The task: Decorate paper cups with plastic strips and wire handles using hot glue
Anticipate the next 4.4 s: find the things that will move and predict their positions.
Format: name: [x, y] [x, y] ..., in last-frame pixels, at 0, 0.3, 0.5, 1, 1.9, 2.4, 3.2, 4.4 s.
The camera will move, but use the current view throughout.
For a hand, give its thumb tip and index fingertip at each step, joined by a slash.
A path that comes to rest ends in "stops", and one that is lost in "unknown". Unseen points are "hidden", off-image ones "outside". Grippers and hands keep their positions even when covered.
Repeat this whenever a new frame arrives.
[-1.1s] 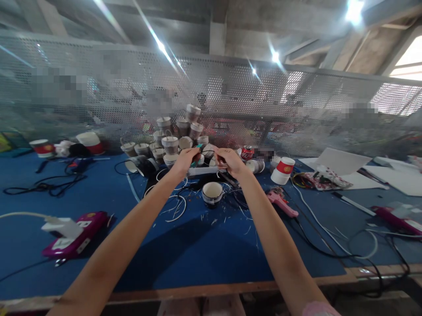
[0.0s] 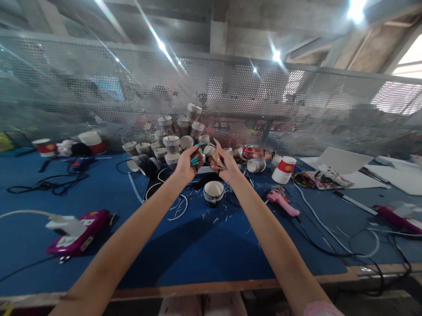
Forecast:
black wire handle: [208, 144] [209, 144] [212, 148] [218, 158] [215, 165] [215, 169] [214, 173] [216, 174]
left hand: [199, 146]/[198, 151] [199, 147]/[197, 152] [203, 151]/[202, 154] [211, 158]/[210, 162] [211, 166]/[209, 166] [212, 171]/[207, 176] [210, 176]/[206, 181] [212, 176]/[209, 187]
right hand: [215, 143]/[221, 159] [218, 143]/[223, 159] [222, 143]/[224, 158] [228, 153]/[226, 165] [224, 163]/[224, 172] [225, 169]/[224, 177] [223, 172]/[223, 183] [223, 173]/[226, 185]

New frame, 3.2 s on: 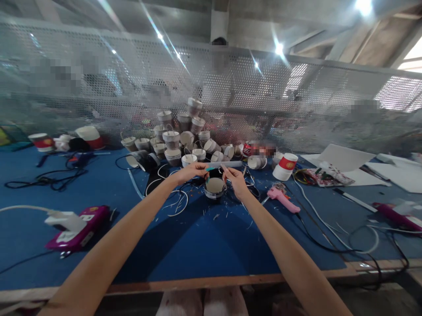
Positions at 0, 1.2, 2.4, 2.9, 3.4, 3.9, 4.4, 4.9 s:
paper cup wrapped in dark strips: [214, 188] [214, 188] [214, 188] [214, 188] [214, 188] [216, 179] [216, 184] [215, 183]
left hand: [211, 172]/[207, 177] [212, 173]/[209, 184] [212, 173]/[210, 181] [210, 175]/[209, 182] [205, 191]/[214, 168] [212, 186]/[214, 173] [210, 196]/[218, 176] [211, 162]/[214, 166]
right hand: [224, 168]/[224, 179] [224, 169]/[226, 182] [224, 170]/[224, 182] [223, 171]/[223, 180] [233, 165]/[226, 166] [242, 162]/[229, 167] [230, 165]/[222, 166] [225, 167]/[223, 172]

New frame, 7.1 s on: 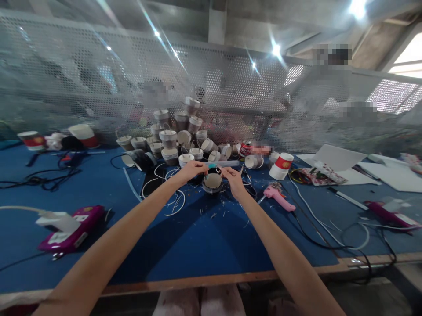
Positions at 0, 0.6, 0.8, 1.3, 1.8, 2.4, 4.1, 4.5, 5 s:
black wire handle: [213, 167] [213, 168] [214, 168] [212, 173] [213, 172] [213, 172] hidden [212, 189] [210, 190]
pink hot glue gun: [279, 197] [279, 197] [279, 197] [279, 197] [279, 197] [279, 197] [273, 192] [274, 187] [255, 191]
left hand: [211, 167]/[207, 175] [210, 169]/[209, 175] [210, 170]/[209, 175] [208, 177]/[210, 175] stops
right hand: [221, 169]/[221, 176] [222, 170]/[221, 176] [222, 170]/[221, 175] [217, 176]/[217, 176] [219, 176]/[217, 176] [220, 174]/[218, 176] [268, 196]/[277, 183] [272, 191]/[279, 187] [251, 188]/[249, 196]

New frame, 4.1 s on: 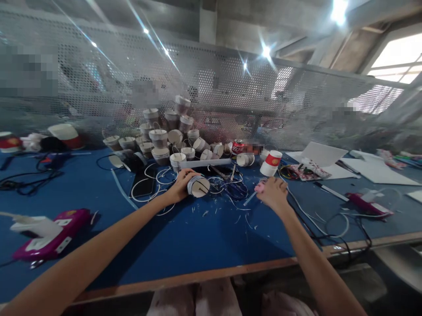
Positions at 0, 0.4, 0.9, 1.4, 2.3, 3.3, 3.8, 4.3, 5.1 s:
pink hot glue gun: [262, 188] [263, 183] [243, 187] [236, 188] [236, 183] [231, 188] [224, 191] [217, 191] [219, 191]
right hand: [258, 192]/[266, 180] [262, 187]/[269, 183] [241, 185]/[239, 193] [233, 189]/[232, 197] [234, 184]/[232, 191] [225, 189]/[224, 192] [220, 194]/[221, 198] [216, 196]/[215, 199] [216, 197]/[220, 203]

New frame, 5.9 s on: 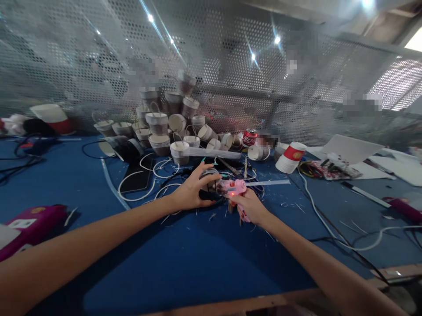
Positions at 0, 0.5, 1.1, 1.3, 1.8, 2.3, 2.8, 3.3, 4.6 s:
left hand: [215, 201]/[221, 178] [215, 202]/[222, 175] [215, 203]/[220, 171] [216, 203]/[218, 171] [215, 203]/[219, 172] [215, 203]/[218, 173] [216, 203]/[219, 174] [215, 203]/[219, 173] [215, 206]/[217, 166]
right hand: [227, 196]/[230, 202] [227, 195]/[233, 203] [227, 195]/[232, 202] [227, 196]/[231, 202] [227, 195]/[231, 199] [227, 197]/[232, 202] [227, 195]/[228, 199] [226, 194]/[225, 198] [232, 193]/[230, 191]

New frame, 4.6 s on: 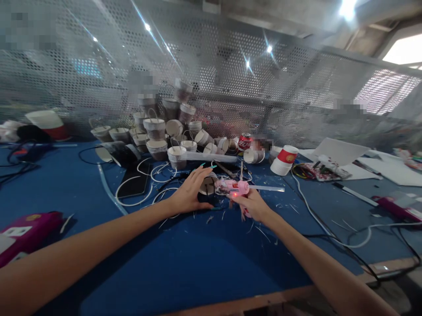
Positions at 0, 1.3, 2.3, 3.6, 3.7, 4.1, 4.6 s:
pink hot glue gun: [237, 190] [270, 180] [277, 192] stops
left hand: [213, 209]/[214, 170] [213, 206]/[211, 166] [207, 199]/[209, 170] stops
right hand: [229, 196]/[227, 194] [271, 184]/[281, 181] [219, 197]/[225, 202] [221, 193]/[222, 206] stops

